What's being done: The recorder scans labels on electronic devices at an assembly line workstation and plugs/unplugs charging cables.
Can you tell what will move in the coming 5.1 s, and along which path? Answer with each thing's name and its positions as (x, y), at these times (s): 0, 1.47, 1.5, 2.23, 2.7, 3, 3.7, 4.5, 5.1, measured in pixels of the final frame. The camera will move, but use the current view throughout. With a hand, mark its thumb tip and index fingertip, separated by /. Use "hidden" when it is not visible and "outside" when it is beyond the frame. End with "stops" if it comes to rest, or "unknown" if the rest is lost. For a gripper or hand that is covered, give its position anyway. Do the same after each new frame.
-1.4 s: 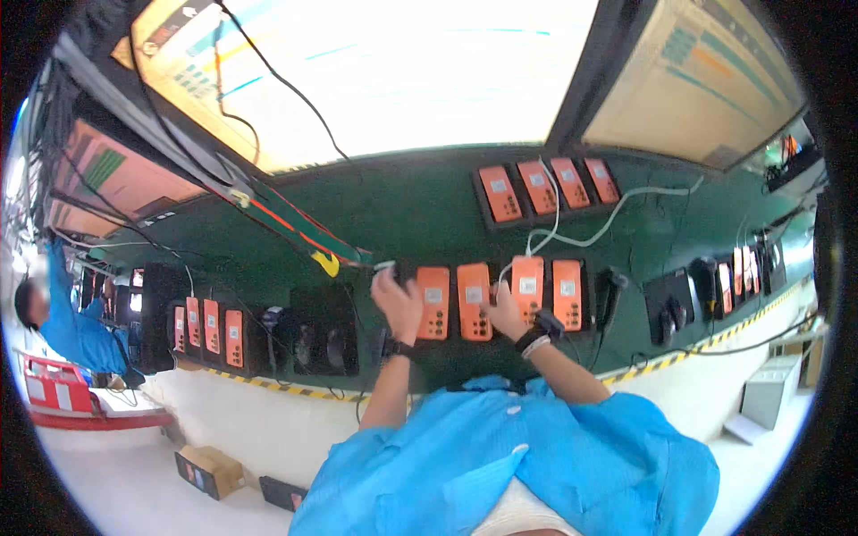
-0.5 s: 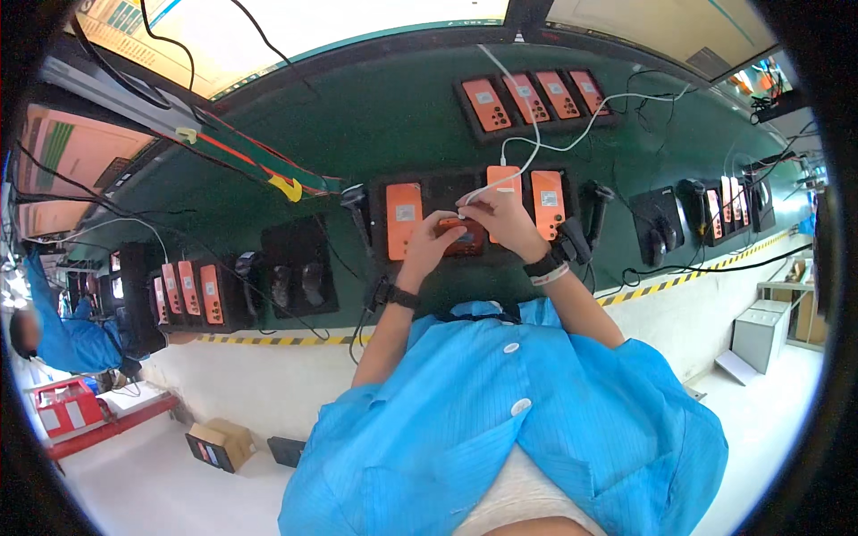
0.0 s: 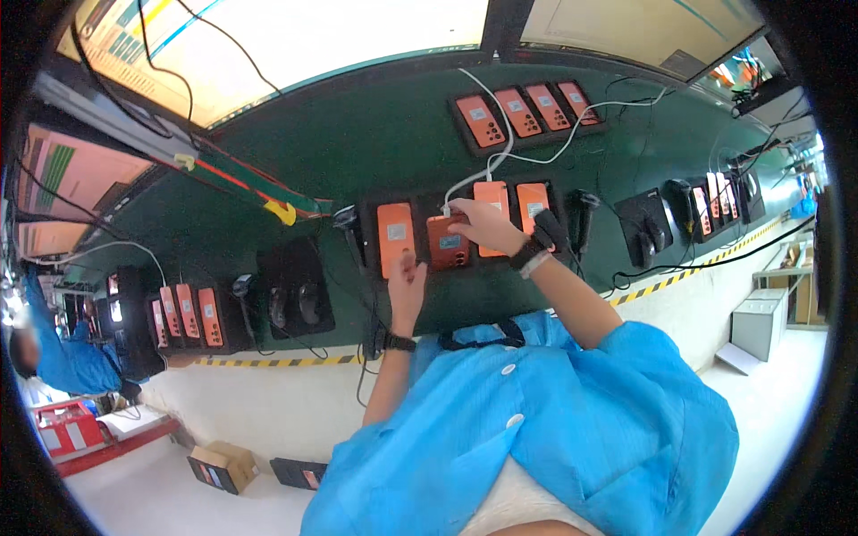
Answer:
orange smartphone: (448, 241) hidden hidden (665, 190) stops
white charging cable: (509, 137) hidden hidden (561, 119) stops
white charging cable: hidden (756, 146) (756, 146) (761, 137) (769, 137) (774, 134) (782, 143) stops
left hand: (421, 265)/(415, 255) (677, 288)/(672, 289) (681, 285)/(676, 287) (689, 230)/(683, 225) (680, 230)/(668, 233) (674, 228)/(666, 235) stops
right hand: (453, 225)/(451, 212) (681, 303)/(673, 303) (684, 302)/(677, 302) (705, 170)/(702, 169) (704, 172)/(700, 172) (708, 170)/(704, 169) (717, 195)/(717, 188) (720, 198)/(719, 191) (719, 203)/(722, 189)

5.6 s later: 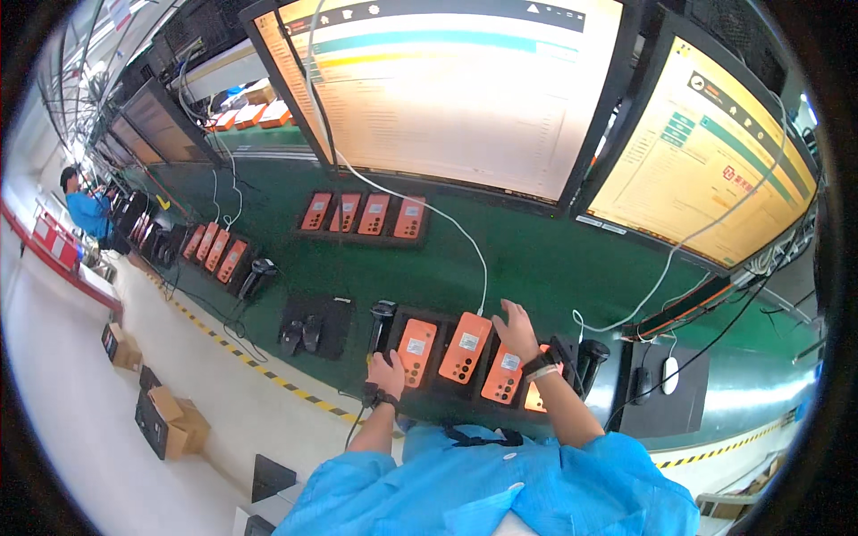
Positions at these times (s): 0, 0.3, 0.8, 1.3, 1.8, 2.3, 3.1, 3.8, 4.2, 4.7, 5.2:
orange smartphone: (465, 347) (465, 349) (465, 349) (464, 347) (464, 348) (464, 348) (460, 355) stops
white charging cable: (409, 198) (405, 200) (411, 201) (411, 200) (413, 201) (415, 202) (441, 199) (427, 204) (428, 219) (355, 234) (355, 234)
black foam tray of orange phones: (362, 217) (362, 217) (362, 217) (362, 217) (362, 217) (362, 217) (362, 217) (362, 217) (362, 217) (415, 229) (482, 282)
orange smartphone: (409, 217) (409, 217) (409, 217) (409, 217) (409, 217) (409, 217) (409, 217) (409, 217) (409, 217) (467, 238) (543, 298)
orange smartphone: (316, 210) (316, 210) (316, 210) (316, 210) (316, 210) (316, 210) (316, 210) (316, 210) (316, 210) (362, 209) (431, 261)
left hand: (392, 351)/(382, 358) (394, 353)/(383, 359) (392, 352)/(384, 359) (392, 352)/(383, 359) (393, 354)/(382, 359) (393, 353)/(382, 359) (393, 352)/(382, 357) (393, 353)/(382, 360) (394, 357)/(383, 363) (396, 359)/(384, 364) (414, 350)/(401, 337)
right hand: (494, 319)/(506, 298) (478, 320)/(493, 309) (479, 323)/(482, 321) (479, 324)/(482, 322) (482, 325)/(484, 319) (480, 324)/(485, 320) (472, 329)/(471, 325) (473, 330)/(476, 333) (420, 322)/(415, 321) (488, 262)/(486, 263) (558, 344)/(562, 335)

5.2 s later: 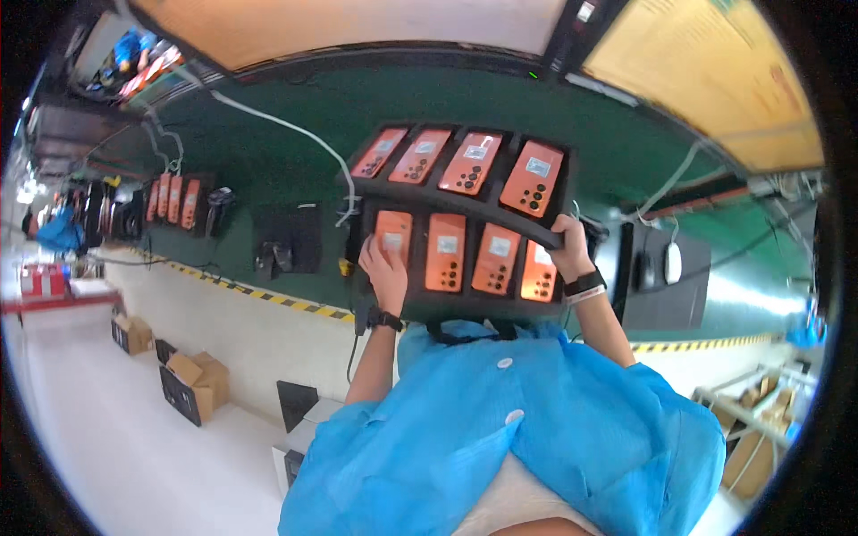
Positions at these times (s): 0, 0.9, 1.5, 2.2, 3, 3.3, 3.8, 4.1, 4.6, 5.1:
white charging cable: (688, 161) (688, 161) (688, 161) (688, 161) (669, 165) (681, 223) (666, 224) (643, 193) (604, 180) (604, 180)
black foam tray of orange phones: (453, 163) (477, 248) stops
orange smartphone: (532, 178) (553, 259) (553, 259) (553, 259) (557, 266) (563, 273) (558, 268) (565, 250) stops
orange smartphone: (378, 153) (394, 239) stops
black barcode scanner: hidden (594, 249) (580, 274) (608, 249) stops
left hand: (393, 247)/(376, 235) (537, 243)/(532, 209) (554, 248)/(546, 199) (532, 270)/(519, 247) (560, 260)/(558, 241) (572, 266)/(573, 254) (569, 262)/(566, 247) (469, 243)/(467, 233) (359, 250)/(357, 244) (369, 237)/(358, 231)
right hand: (553, 226)/(557, 216) (588, 259)/(585, 263) (566, 296)/(565, 294) (598, 254)/(622, 238) (587, 235)/(586, 234) (587, 243)/(580, 236) (579, 254)/(575, 245) (579, 216)/(586, 201) (578, 485)/(534, 497) (425, 390)/(371, 358)

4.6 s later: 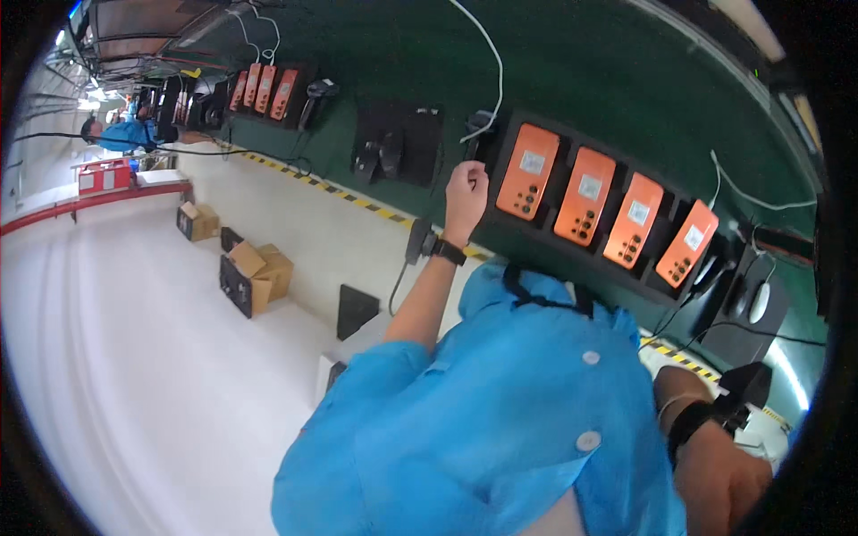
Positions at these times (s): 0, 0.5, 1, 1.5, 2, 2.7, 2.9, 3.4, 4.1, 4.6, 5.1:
white charging cable: (497, 60) (497, 60) (562, 18) (525, 66) (493, 34) (530, 36) (484, 61) (505, 52) (554, 51) (516, 22) (536, 4)
orange smartphone: (528, 172) (528, 172) (528, 172) (528, 172) (528, 172) (528, 172) (528, 172) (530, 178) (527, 199) (519, 199) (557, 154)
black barcode scanner: (477, 134) (483, 135) (474, 151) (494, 178) (502, 169) (476, 141) stops
left hand: (482, 172)/(480, 166) (491, 160)/(478, 151) (480, 169)/(468, 156) (500, 198)/(492, 202) (507, 188)/(502, 197) (508, 179)/(496, 154) (516, 188)/(501, 161) (545, 152)/(531, 125) (537, 192)/(542, 178) (531, 196)/(531, 173) (413, 236)/(418, 233)
right hand: (684, 525)/(650, 531) (639, 418)/(592, 367) (571, 94)/(552, 106) (549, 168)/(569, 128) (549, 171)/(569, 130) (573, 193)/(575, 194) (538, 183)/(557, 164) (546, 195)/(551, 186) (539, 171)/(539, 165) (533, 186)/(539, 180) (575, 140)/(585, 125)

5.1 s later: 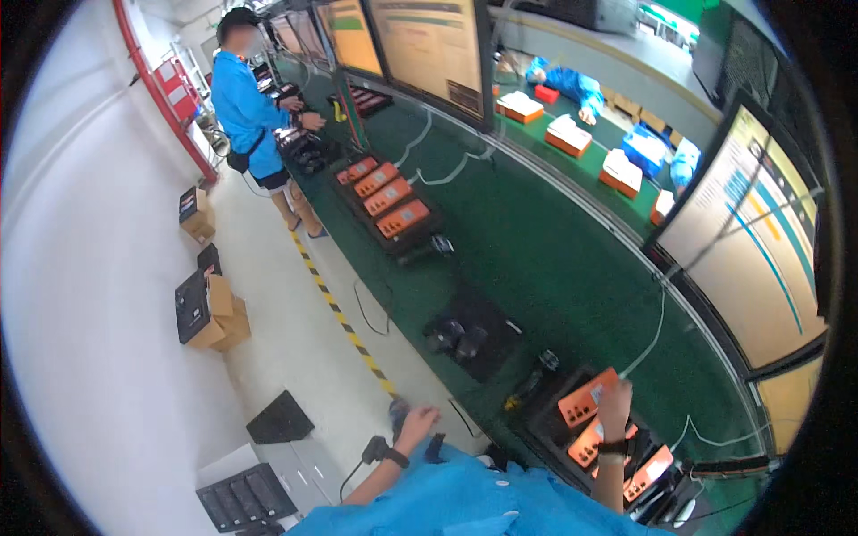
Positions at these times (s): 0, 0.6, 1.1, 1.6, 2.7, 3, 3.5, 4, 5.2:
orange smartphone: (387, 197) (387, 197) (401, 212) (384, 199) (389, 200) (381, 200) stops
white charging cable: (418, 139) (418, 139) (418, 139) (418, 139) (427, 154) (429, 159) (422, 156) (384, 144) (340, 116)
white charging cable: (459, 166) (459, 166) (471, 186) (446, 172) (456, 189) (449, 183) (458, 195) (474, 192) (474, 192)
white charging cable: (661, 315) (586, 305) hidden hidden hidden hidden hidden hidden hidden
black foam tray of orange phones: (365, 102) (365, 102) (365, 102) (365, 102) (365, 102) (365, 102) (365, 102) (365, 102) (387, 112)
orange smartphone: hidden hidden (365, 89) (365, 89) (365, 89) (365, 89) (365, 89) (365, 89) (404, 115)
left hand: (437, 411)/(438, 410) (317, 337)/(323, 340) (299, 265)/(304, 270) (380, 181)/(383, 181) (399, 175)/(396, 179) (400, 178)/(398, 182) (386, 164)/(387, 170) (337, 179)/(336, 186) (308, 142)/(312, 148)
right hand: (603, 392)/(613, 383) (282, 291)/(286, 293) (428, 192)/(434, 203) (415, 189)/(421, 194) (430, 197)/(434, 204) (414, 204)/(417, 211) (427, 215)/(428, 222) (396, 177)/(398, 179) (419, 145)/(424, 140)

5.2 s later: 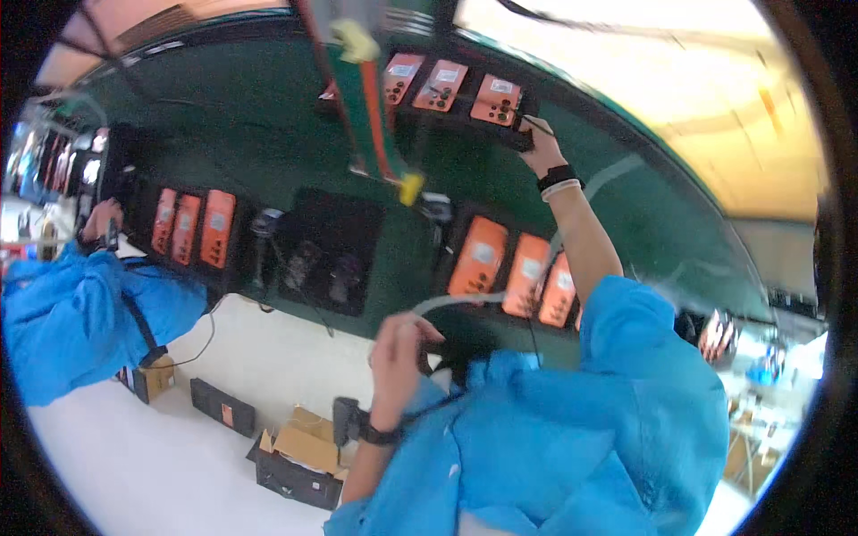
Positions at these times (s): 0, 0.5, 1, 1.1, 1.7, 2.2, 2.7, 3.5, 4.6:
white charging cable: (543, 265) (500, 203) (504, 195) (531, 200) (590, 207) stops
white charging cable: (688, 270) (688, 270) (688, 270) (688, 270) (688, 270) (688, 270) (688, 270) (686, 277) (678, 296)
black foam tray of orange phones: (422, 91) (592, 262) (528, 285) stops
orange smartphone: (496, 100) (644, 287) (587, 302) (587, 302) (587, 302) (587, 302) (587, 302) (603, 312) (612, 334)
black barcode scanner: hidden hidden (620, 302) (617, 300) (610, 326) (605, 314) (610, 297) hidden (653, 315)
left hand: (406, 325)/(425, 326) (385, 261)/(399, 263) (417, 273)/(410, 264) (438, 278)/(417, 267) (587, 295)/(594, 255) (589, 292)/(594, 255) (580, 309)/(573, 278) (599, 294)/(605, 272) (614, 324)/(615, 301)
right hand: (511, 140)/(514, 127) (640, 329)/(642, 324) (605, 312)/(618, 299) (612, 306)/(627, 304) (603, 339)/(599, 345) (599, 328)/(594, 338) (608, 298)/(605, 298) (668, 301)/(666, 292) (623, 317)/(623, 309)

